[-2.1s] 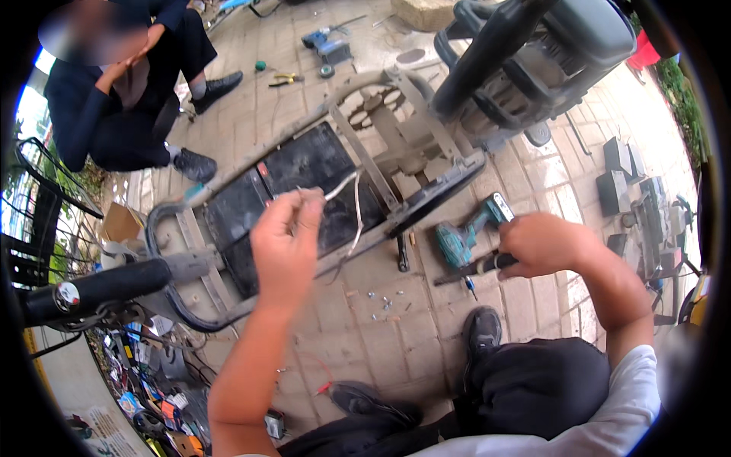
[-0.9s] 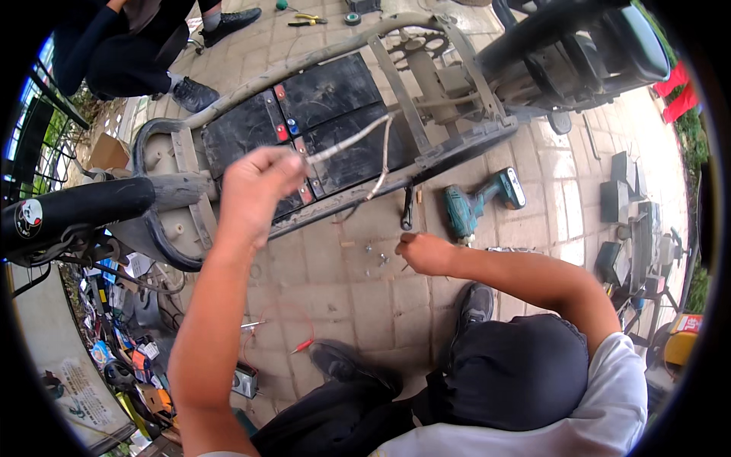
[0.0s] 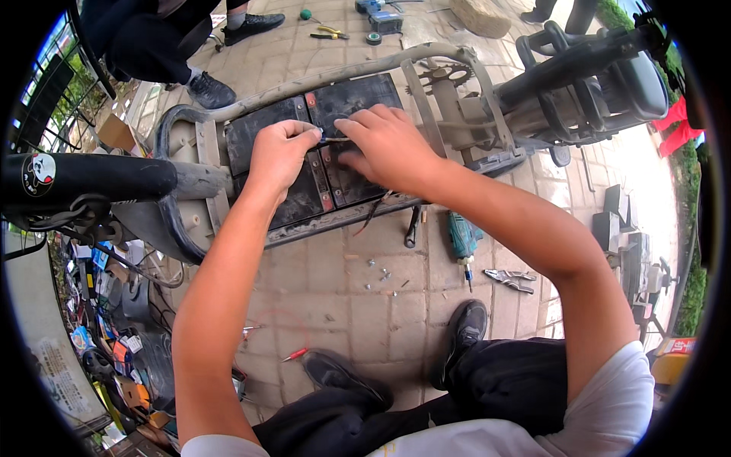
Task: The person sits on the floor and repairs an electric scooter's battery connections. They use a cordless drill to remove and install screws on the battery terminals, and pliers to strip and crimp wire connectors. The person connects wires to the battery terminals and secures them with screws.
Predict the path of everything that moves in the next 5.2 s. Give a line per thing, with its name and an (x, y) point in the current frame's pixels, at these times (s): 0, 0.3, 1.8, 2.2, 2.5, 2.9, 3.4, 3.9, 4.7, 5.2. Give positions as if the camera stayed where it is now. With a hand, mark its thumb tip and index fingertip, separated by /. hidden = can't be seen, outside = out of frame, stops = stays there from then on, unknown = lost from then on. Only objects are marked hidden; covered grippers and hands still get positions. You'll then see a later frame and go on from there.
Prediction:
teal cordless drill: (461, 235) (461, 235) (461, 235) (461, 235) (461, 235) (461, 235) (461, 235) (461, 235) (461, 235) (485, 259)
white battery wire: (336, 139) (342, 109) (332, 137) hidden hidden hidden hidden hidden (363, 118) (359, 124)
left hand: (318, 131)/(319, 133) (319, 137)/(322, 123) (304, 128)/(309, 121) (306, 141)/(309, 126) (309, 142)/(309, 127) (305, 139)/(309, 128) (308, 141)/(314, 127) (315, 137)/(312, 127) (318, 134)/(311, 131) (317, 140)/(312, 132)
right hand: (344, 148)/(344, 127) (344, 117)/(346, 114) (347, 137)/(336, 137) (343, 127)/(332, 129) (335, 133)/(337, 127) (330, 135)/(340, 127) (331, 132)/(341, 126) (334, 126)/(339, 119) (503, 267)/(494, 253) (499, 260)/(490, 251)

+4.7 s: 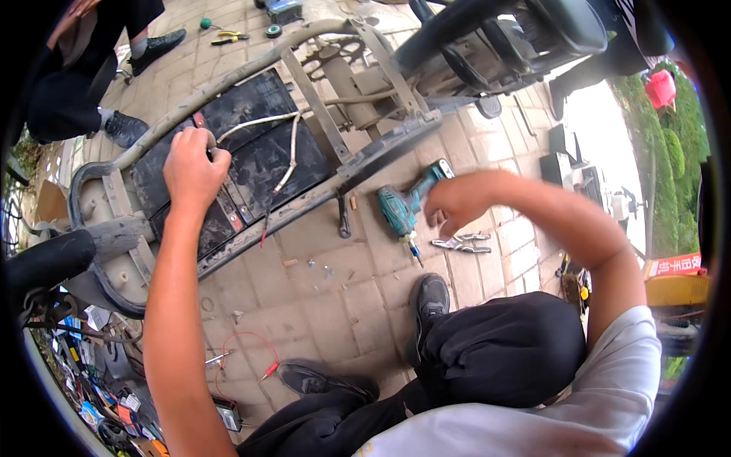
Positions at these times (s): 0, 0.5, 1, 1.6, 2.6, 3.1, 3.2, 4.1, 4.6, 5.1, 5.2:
teal cordless drill: (407, 203) (422, 235) (229, 193) (198, 102) (165, 111) (171, 104) (172, 106) (169, 106) (164, 111) (163, 106) (169, 114)
white battery wire: (258, 121) (254, 129) (262, 126) hidden hidden hidden hidden hidden hidden (269, 126) (273, 125)
left hand: (216, 150)/(208, 149) (216, 157)/(210, 151) (223, 153)/(217, 148) (224, 151)/(217, 146) (226, 153)/(206, 128) (226, 153)/(206, 128) (225, 154)/(205, 129) (226, 155)/(211, 132) stops
right hand: (445, 241)/(433, 226) (443, 230)/(432, 223) (394, 234)/(361, 186) (244, 127)/(244, 98) (216, 129)/(226, 103) (220, 128)/(231, 96) (220, 130)/(226, 97) (229, 122)/(234, 95) (226, 117)/(231, 97) (231, 110)/(225, 94) (235, 110)/(229, 94)

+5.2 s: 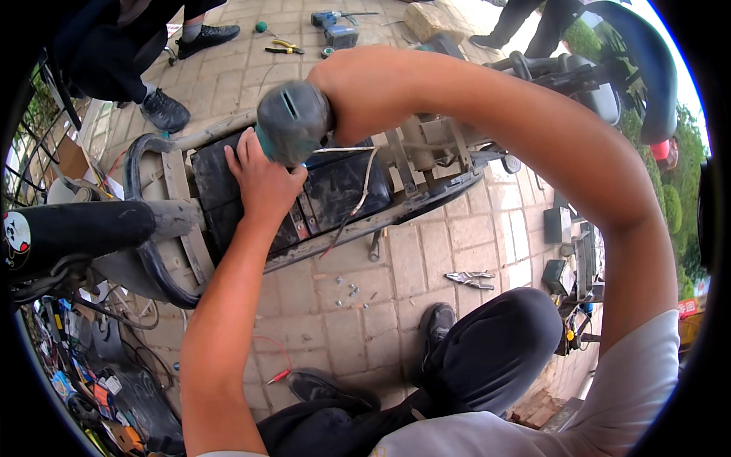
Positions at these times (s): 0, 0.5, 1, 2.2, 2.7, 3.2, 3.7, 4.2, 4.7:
teal cordless drill: (295, 120) (295, 96) (420, 146) (464, 278) (464, 267) (476, 235) stops
black-handled pliers: (469, 279) (469, 279) (469, 279) hidden hidden (457, 279) (453, 284) (394, 298) (398, 298)
red-tipped wire with white sleeve: (353, 213) (353, 213) (353, 213) (353, 213) (351, 210) (372, 212) (372, 216) (381, 216) (397, 218)
left hand: (289, 166)/(281, 140) (310, 160)/(283, 124) (364, 222)/(366, 154) (336, 284)/(329, 274) (303, 257)/(309, 256) (319, 268)/(326, 263) (332, 280)/(337, 276) (330, 282)/(327, 275) (341, 284)/(343, 276)
right hand: (348, 136)/(339, 119) (352, 115)/(338, 93) (444, 178)/(407, 137) (463, 271)/(467, 263) (466, 280)/(469, 267) (468, 294)/(469, 281) (461, 297)/(463, 281) (407, 330)/(410, 314) (412, 333)/(414, 313)

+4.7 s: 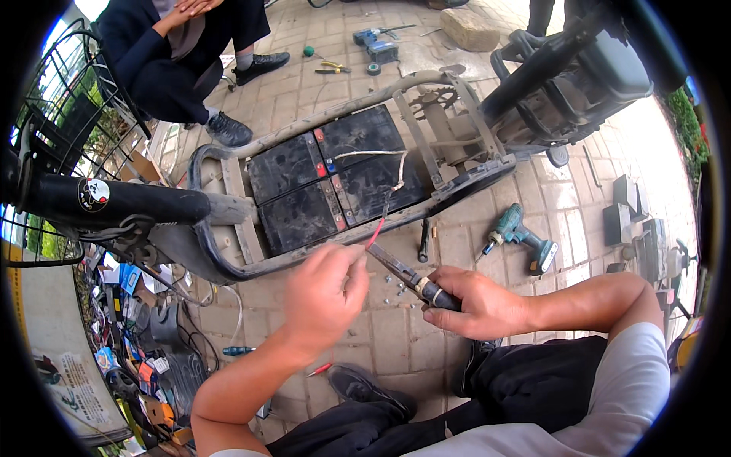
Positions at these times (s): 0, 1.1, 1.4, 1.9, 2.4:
black-handled pliers: (416, 281) (415, 279) (416, 268) (421, 263) (446, 232)
red-tipped wire with white sleeve: (391, 192) (391, 190) (396, 190) (407, 191) (397, 184)
left hand: (358, 261)/(359, 253) (356, 232)/(357, 223) (349, 213)/(359, 211) (356, 201)/(368, 203) (340, 184)/(353, 184)
right hand: (430, 320)/(437, 301) (427, 309)/(422, 314) (434, 291)/(420, 303) (443, 289)/(426, 298) (471, 287)/(455, 263)

